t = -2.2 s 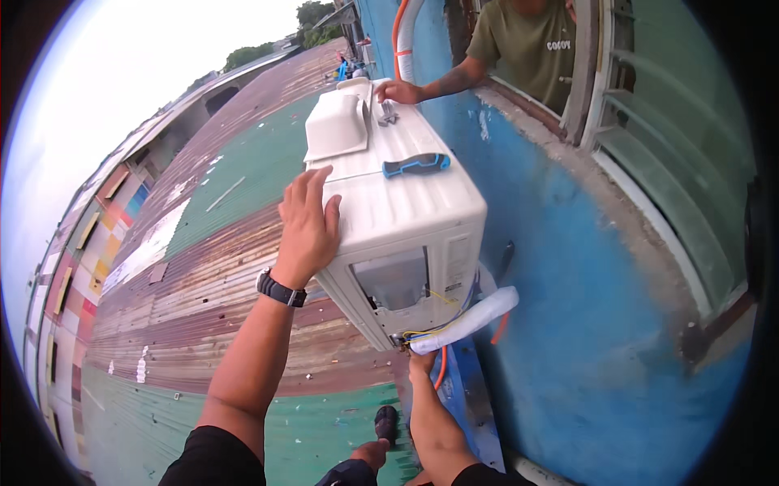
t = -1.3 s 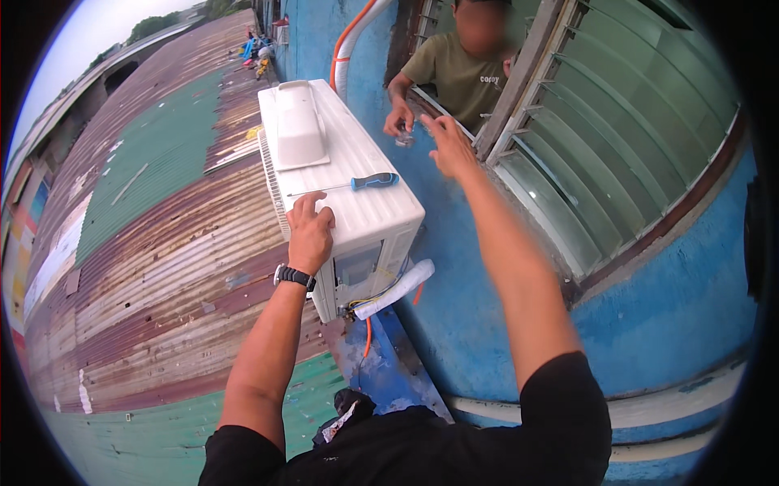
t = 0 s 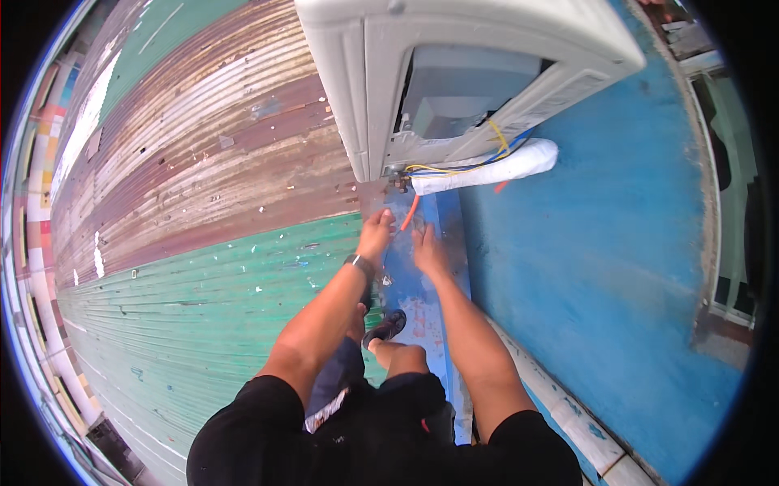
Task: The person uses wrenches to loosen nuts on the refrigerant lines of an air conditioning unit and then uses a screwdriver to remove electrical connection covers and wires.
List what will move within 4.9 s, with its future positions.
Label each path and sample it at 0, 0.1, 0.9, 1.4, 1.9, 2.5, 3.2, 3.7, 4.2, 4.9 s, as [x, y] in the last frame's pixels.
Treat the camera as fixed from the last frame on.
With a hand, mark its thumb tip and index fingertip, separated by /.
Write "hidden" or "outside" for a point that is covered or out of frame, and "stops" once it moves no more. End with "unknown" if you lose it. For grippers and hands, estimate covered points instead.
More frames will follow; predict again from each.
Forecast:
smaller silver adjustable wrench: [420, 228] [414, 217] [416, 199] [419, 197] [418, 194] [419, 266] [402, 203] [405, 187] stops
long silver adjustable wrench: hidden hidden hidden hidden hidden [636, 22] [711, 139] [437, 214] [436, 177] [434, 174]
left hand: [389, 209]/[393, 213] [387, 196]/[394, 202] [401, 189]/[412, 188] [404, 190]/[416, 188] [406, 189]/[412, 183] [405, 233]/[421, 240] [405, 205]/[401, 199] [411, 192]/[399, 178] [417, 190]/[405, 176] [416, 190]/[405, 175]
right hand: [415, 231]/[424, 227] [410, 221]/[419, 213] [424, 210]/[424, 189] [427, 207]/[429, 194] [426, 196]/[425, 181] [503, 215]/[504, 189] [730, 175]/[722, 130] [429, 224]/[435, 220] [429, 184]/[437, 173] [421, 179]/[437, 168]

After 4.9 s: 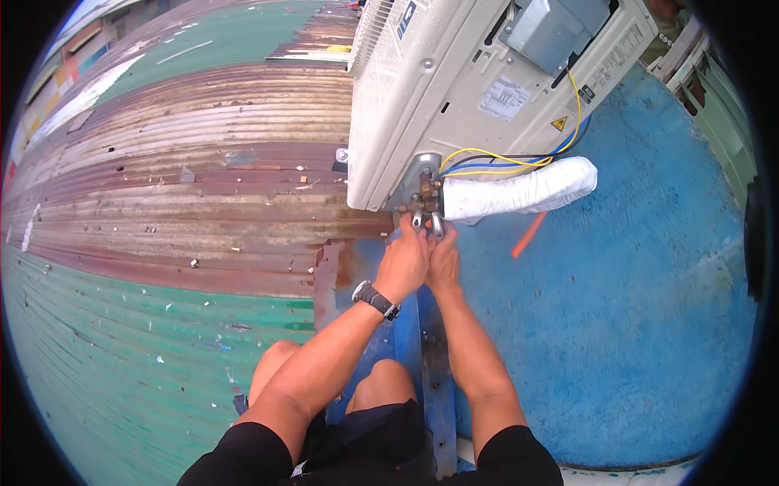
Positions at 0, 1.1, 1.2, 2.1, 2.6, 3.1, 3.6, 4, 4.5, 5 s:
long silver adjustable wrench: [438, 231] [437, 220] [436, 220] [436, 216] [440, 254] [434, 231] [432, 228] [433, 223] [430, 217] [433, 235]
left hand: [425, 234]/[408, 217] [424, 233]/[408, 216] [424, 233]/[408, 216] [420, 222]/[415, 216] [414, 220]/[424, 226] [410, 217]/[421, 230] [417, 222]/[423, 221] [414, 220]/[423, 219] [411, 220]/[419, 216] [421, 221]/[426, 220]
right hand: [423, 233]/[443, 222] [424, 228]/[440, 219] [427, 231]/[441, 221] [436, 240]/[448, 216] [436, 255]/[443, 219] [435, 250]/[445, 224] [429, 252]/[439, 221] [430, 238]/[440, 222] [428, 231]/[440, 227] [428, 249]/[438, 226]

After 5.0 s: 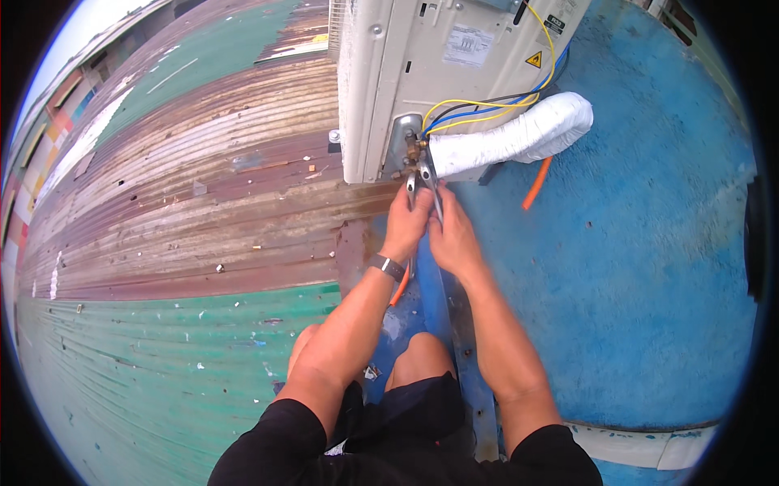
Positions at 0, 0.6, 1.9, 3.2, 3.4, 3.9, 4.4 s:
smaller silver adjustable wrench: [411, 197] [414, 192] [425, 194] [422, 183] [430, 180] [424, 189] [427, 188]
long silver adjustable wrench: [436, 198] [438, 225] [443, 220] [450, 207] [453, 206] [448, 210] [448, 212]
left hand: [421, 186]/[428, 185] [439, 181]/[439, 204] [448, 188]/[444, 201] [418, 183]/[436, 198] [425, 184]/[441, 187] [423, 191]/[439, 190] [423, 194]/[436, 192]
right hand: [433, 213]/[439, 189] [585, 223]/[583, 155] [435, 258]/[443, 243] [454, 222]/[450, 239] [458, 229]/[456, 246] [449, 233]/[451, 253] [447, 234]/[453, 253]

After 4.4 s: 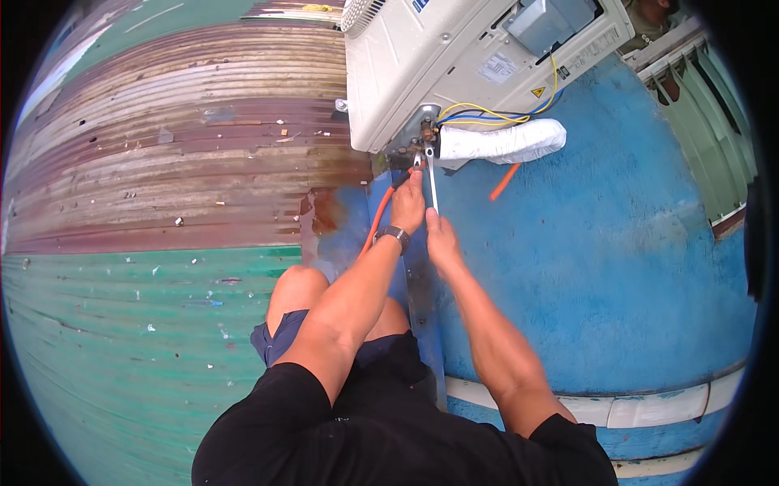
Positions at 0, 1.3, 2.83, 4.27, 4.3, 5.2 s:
long silver adjustable wrench: [433, 191] [436, 189] [439, 186] [429, 181] [430, 181] [438, 173]
left hand: [415, 171]/[421, 173] [424, 169]/[414, 182] [424, 180]/[427, 200] [424, 168]/[415, 157] [420, 167]/[411, 154] [426, 168]/[417, 158]
right hand: [432, 208]/[429, 226] [442, 210]/[436, 225] [445, 207]/[437, 223] [432, 203]/[437, 201] [426, 198]/[434, 191] [430, 172]/[442, 171]

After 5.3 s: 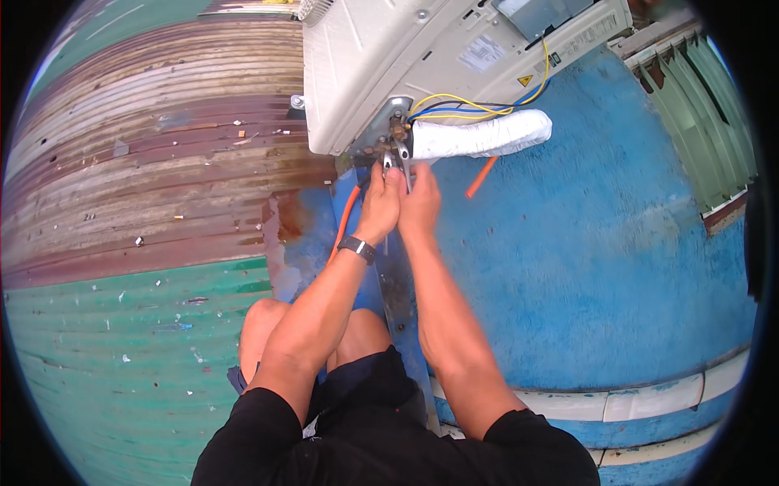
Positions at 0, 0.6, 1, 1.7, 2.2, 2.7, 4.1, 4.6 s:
smaller silver adjustable wrench: [387, 170] [385, 170] [382, 169] [380, 171] [373, 167] [372, 171] [377, 174] [335, 196]
long silver adjustable wrench: [408, 176] [406, 177] [406, 176] [406, 182] [393, 189] [394, 186] [396, 189] [370, 219]
left hand: [394, 167]/[387, 160] [393, 168]/[386, 159] [395, 167]/[390, 162] [400, 162]/[395, 159] [387, 166]/[381, 168] [381, 181]/[385, 209] [384, 181]/[387, 208] [350, 211]/[346, 222]
right hand: [404, 174]/[415, 170] [400, 174]/[412, 167] [401, 177]/[406, 168] [403, 178]/[411, 169] [403, 211]/[394, 226] [403, 211]/[396, 225] [404, 214]/[398, 225] [378, 240]/[375, 254]

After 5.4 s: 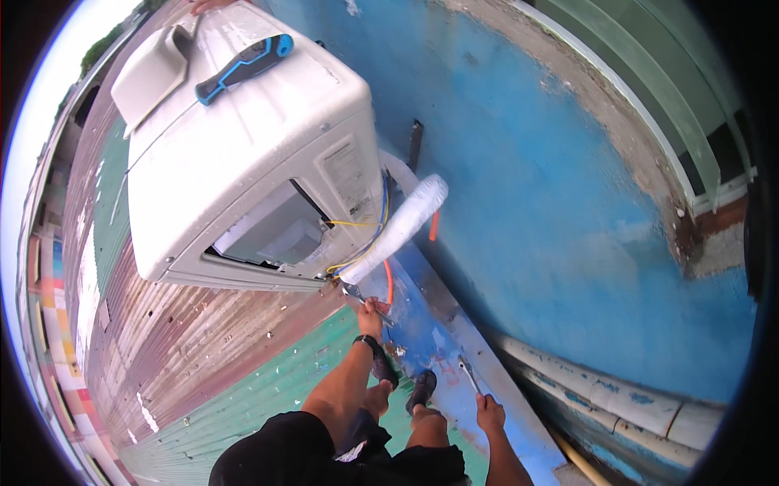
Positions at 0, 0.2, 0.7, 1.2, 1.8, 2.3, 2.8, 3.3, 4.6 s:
smaller silver adjustable wrench: [363, 303] [348, 296] [343, 346] [285, 354] [157, 193] [163, 183] [304, 374] [344, 303] [355, 290]
long silver adjustable wrench: [472, 380] [468, 379] [457, 390] [460, 366] [328, 66] [294, 21] [341, 393] [373, 308] [375, 288]
left hand: [367, 298]/[376, 299] [353, 297]/[359, 298] [348, 353]/[349, 354] [277, 381]/[278, 355] [163, 204]/[167, 178] [167, 191]/[167, 166] [308, 366]/[316, 344] [349, 286]/[349, 282] [355, 269]/[358, 267]
right hand: [479, 394]/[484, 403] [477, 389]/[481, 398] [463, 408]/[467, 414] [454, 400]/[465, 392] [375, 125]/[427, 120] [318, 46]/[357, 46] [353, 400]/[364, 387] [364, 258]/[373, 259] [383, 240]/[382, 248]

